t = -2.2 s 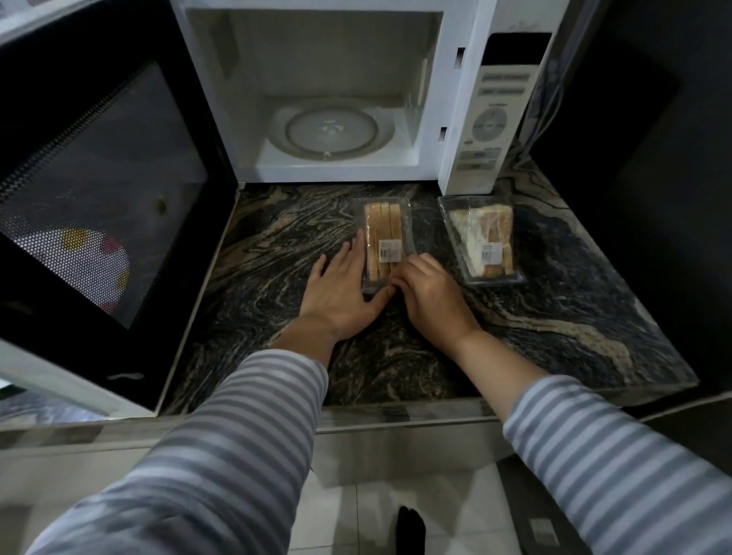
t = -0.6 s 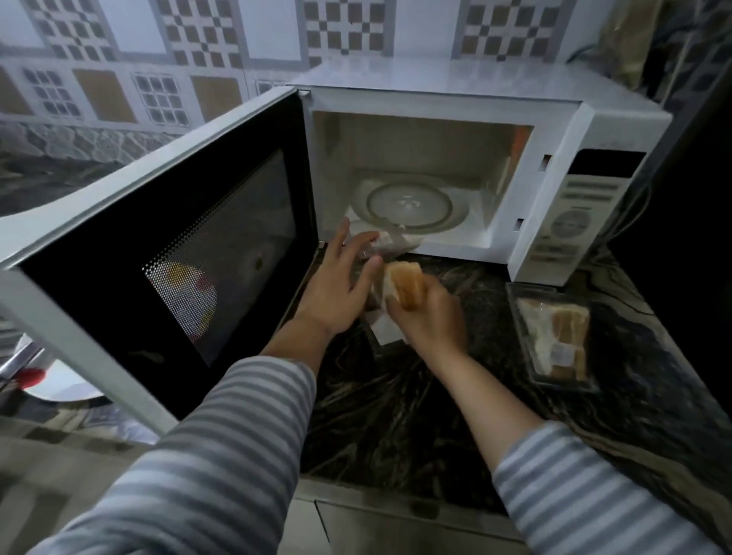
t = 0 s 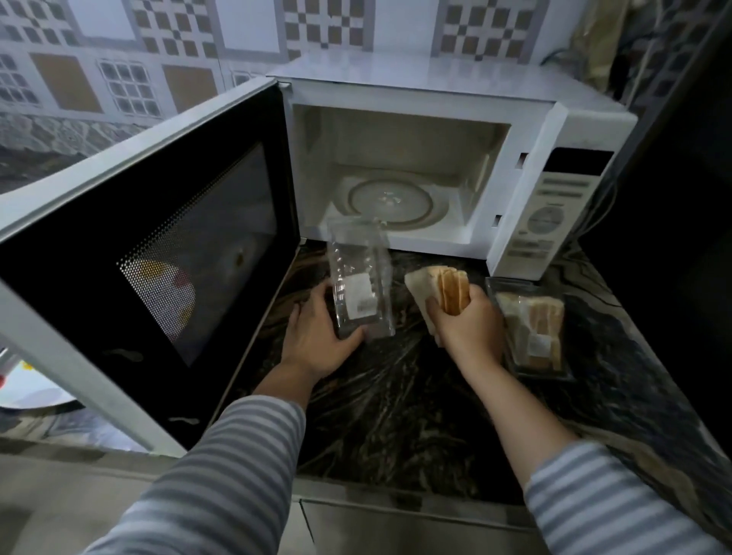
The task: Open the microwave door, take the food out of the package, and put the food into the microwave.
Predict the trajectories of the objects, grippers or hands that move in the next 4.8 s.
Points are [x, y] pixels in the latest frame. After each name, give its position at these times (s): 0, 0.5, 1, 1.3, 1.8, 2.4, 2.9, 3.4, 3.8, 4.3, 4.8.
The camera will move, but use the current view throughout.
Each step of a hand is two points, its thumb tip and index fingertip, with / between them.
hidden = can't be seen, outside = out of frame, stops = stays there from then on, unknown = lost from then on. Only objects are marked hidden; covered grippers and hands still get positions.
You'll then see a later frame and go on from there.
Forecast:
triangular sandwich: [440, 293] [389, 184] [374, 183] [378, 193] stops
triangular sandwich: [533, 330] [533, 330] [533, 330] [533, 330] [533, 330] [533, 330] [535, 307] [493, 317] [434, 311] stops
clear plastic sandwich box: [360, 283] [373, 268] [373, 268] [371, 267] [353, 260] [350, 303] [337, 296] stops
clear plastic sandwich box: [532, 331] [532, 331] [532, 331] [532, 331] [532, 331] [532, 331] [518, 303] [482, 318] [425, 311] [425, 312] [433, 302]
left hand: [365, 323]/[327, 279] [361, 309]/[350, 286] [357, 303]/[353, 295] [360, 303]/[350, 290] [355, 285]/[331, 263] [346, 306]/[313, 296] [459, 329]/[467, 295] [497, 368]/[466, 312] [450, 356]/[401, 292] [442, 353]/[400, 292] [443, 333]/[408, 284]
right hand: [427, 296]/[446, 298] [379, 189]/[398, 195] [369, 189]/[378, 179] [407, 222]/[393, 227] [370, 256]/[360, 251] [377, 302]/[363, 320] [506, 332]/[495, 316] [505, 369]/[497, 362] [453, 350]/[446, 346] [455, 348]/[451, 354] [488, 332]/[478, 312]

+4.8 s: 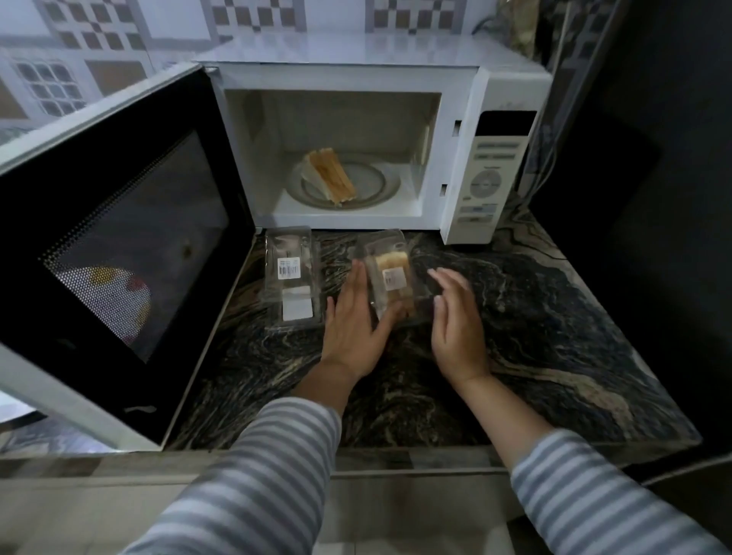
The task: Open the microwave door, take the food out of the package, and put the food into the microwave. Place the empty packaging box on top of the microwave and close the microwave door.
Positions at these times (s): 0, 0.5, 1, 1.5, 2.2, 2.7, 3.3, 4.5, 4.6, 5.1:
triangular sandwich: [393, 278] [389, 267] [410, 269] [463, 276] [376, 154] [364, 158] [367, 170] stops
clear plastic sandwich box: [390, 275] [392, 247] [388, 256] [378, 276] [381, 270] [381, 270] [381, 270] [460, 292] stops
left hand: [398, 300]/[361, 258] [385, 218]/[390, 200] [380, 243]/[389, 222] [387, 307]/[397, 278] [389, 313]/[355, 277] [388, 315]/[354, 279] [378, 304]/[342, 269] [451, 325]/[437, 294] [453, 312]/[440, 295] [315, 246]/[314, 235]
right hand: [439, 294]/[429, 277] [376, 273]/[394, 278] [397, 278]/[417, 280] [453, 278]/[471, 288] [366, 158]/[379, 169] [357, 162]/[371, 167] [402, 242]/[409, 236] [489, 321]/[489, 302] [496, 313]/[496, 289] [356, 283]/[355, 272]

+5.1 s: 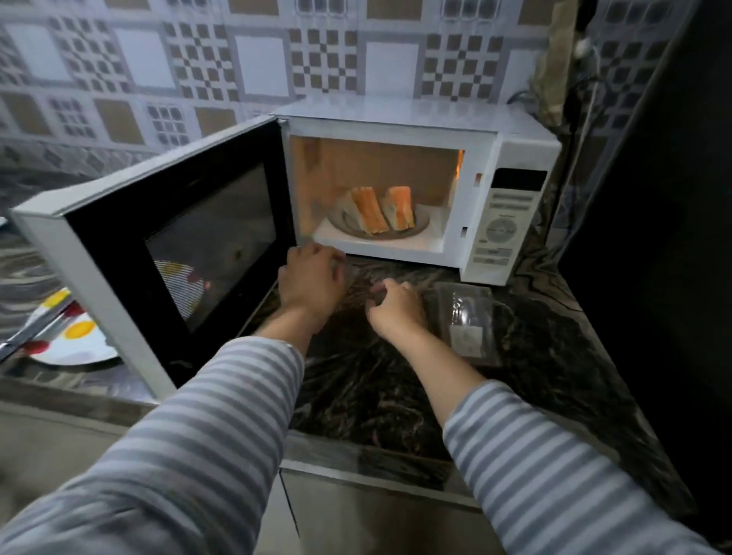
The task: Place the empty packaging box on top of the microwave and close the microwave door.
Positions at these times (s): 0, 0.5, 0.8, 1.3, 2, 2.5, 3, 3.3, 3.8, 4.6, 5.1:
clear plastic sandwich box: [317, 290] [320, 291] [345, 306] [362, 317] [366, 313] [365, 313] [368, 311] [367, 303] [370, 272] [388, 76] [387, 86]
clear plastic sandwich box: [467, 323] [467, 323] [467, 323] [467, 323] [467, 323] [467, 323] [462, 313] [459, 317] [455, 288] [453, 92] [446, 93]
left hand: [338, 262]/[340, 254] [296, 290]/[289, 291] [324, 329]/[327, 310] [353, 346]/[340, 323] [348, 340]/[346, 314] [348, 345]/[345, 316] [368, 299]/[344, 268] [398, 304]/[359, 262] [395, 274]/[360, 223] [408, 71]/[373, 27] [417, 66]/[367, 27]
right hand: [368, 299]/[371, 291] [318, 295]/[333, 290] [354, 319]/[358, 310] [373, 341]/[377, 323] [382, 343]/[386, 318] [388, 350]/[387, 321] [434, 294]/[439, 273] [440, 309]/[480, 278] [439, 279]/[474, 244] [439, 70]/[473, 39] [421, 70]/[465, 41]

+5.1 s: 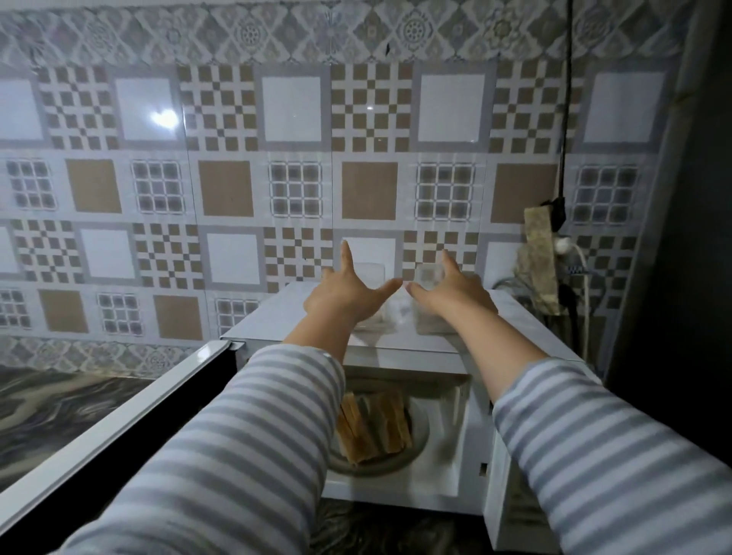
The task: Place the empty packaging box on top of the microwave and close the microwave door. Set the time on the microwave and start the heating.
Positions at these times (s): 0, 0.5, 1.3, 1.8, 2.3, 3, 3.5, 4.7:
microwave door: [132, 475] [132, 475] [232, 544] [330, 500] [349, 436] [339, 430] [338, 424] [337, 435]
left hand: [400, 279]/[342, 239] [287, 352]/[268, 323] [9, 467]/[115, 447] [268, 494]/[290, 414] [412, 419]/[374, 357] [432, 386]/[406, 333] [435, 385]/[403, 329] outside
right hand: [405, 280]/[448, 249] [295, 437]/[351, 395] outside outside/[354, 490] [471, 406]/[490, 352] [460, 389]/[487, 333] [458, 380]/[488, 340] outside/[542, 505]

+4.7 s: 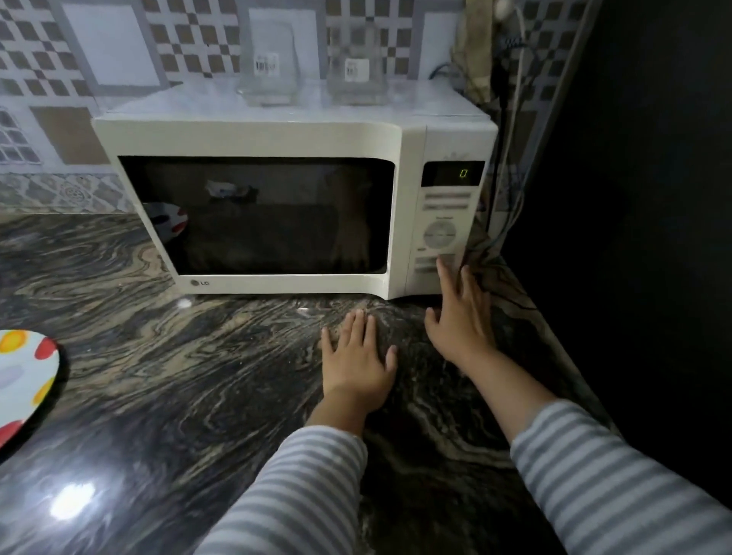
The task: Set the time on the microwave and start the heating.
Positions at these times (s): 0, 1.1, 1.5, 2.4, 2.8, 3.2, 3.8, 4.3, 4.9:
left hand: [392, 342]/[367, 308] [393, 340]/[369, 305] [394, 341]/[369, 305] [394, 344]/[370, 310] [394, 344]/[370, 309] [394, 344]/[370, 309] [396, 343]/[371, 307] [391, 333]/[364, 293] [405, 147]/[360, 100]
right hand: [428, 305]/[443, 257] [436, 293]/[444, 233] [419, 335]/[422, 311] [419, 340]/[422, 313] [419, 339]/[422, 313] [426, 326]/[438, 290] [430, 299]/[440, 257] [434, 285]/[446, 243] [431, 123]/[429, 93]

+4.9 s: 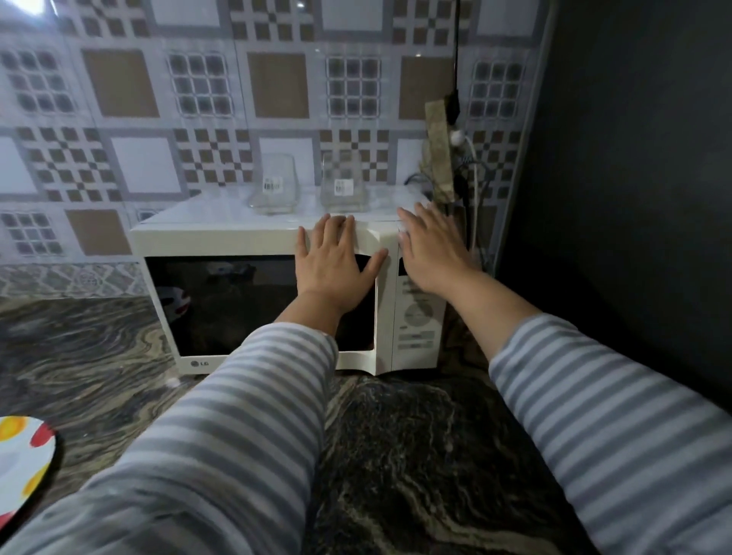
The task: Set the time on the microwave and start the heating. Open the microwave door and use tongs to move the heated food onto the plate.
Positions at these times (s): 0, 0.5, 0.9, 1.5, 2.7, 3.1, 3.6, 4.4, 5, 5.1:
microwave door: [263, 302] [264, 302] [265, 301] [264, 316] [44, 453] [20, 455] [33, 440] [53, 416] stops
left hand: [382, 246]/[347, 211] [396, 253]/[349, 214] [399, 258]/[349, 210] [363, 290]/[321, 219] outside/[16, 309] outside [190, 238]/[202, 212] [253, 440]/[252, 400] outside outside
right hand: [402, 228]/[401, 205] [407, 233]/[400, 209] [407, 233]/[399, 209] [403, 218]/[401, 220] outside/[50, 325] outside/[28, 328] [245, 272]/[285, 246] [282, 403]/[300, 381] outside outside

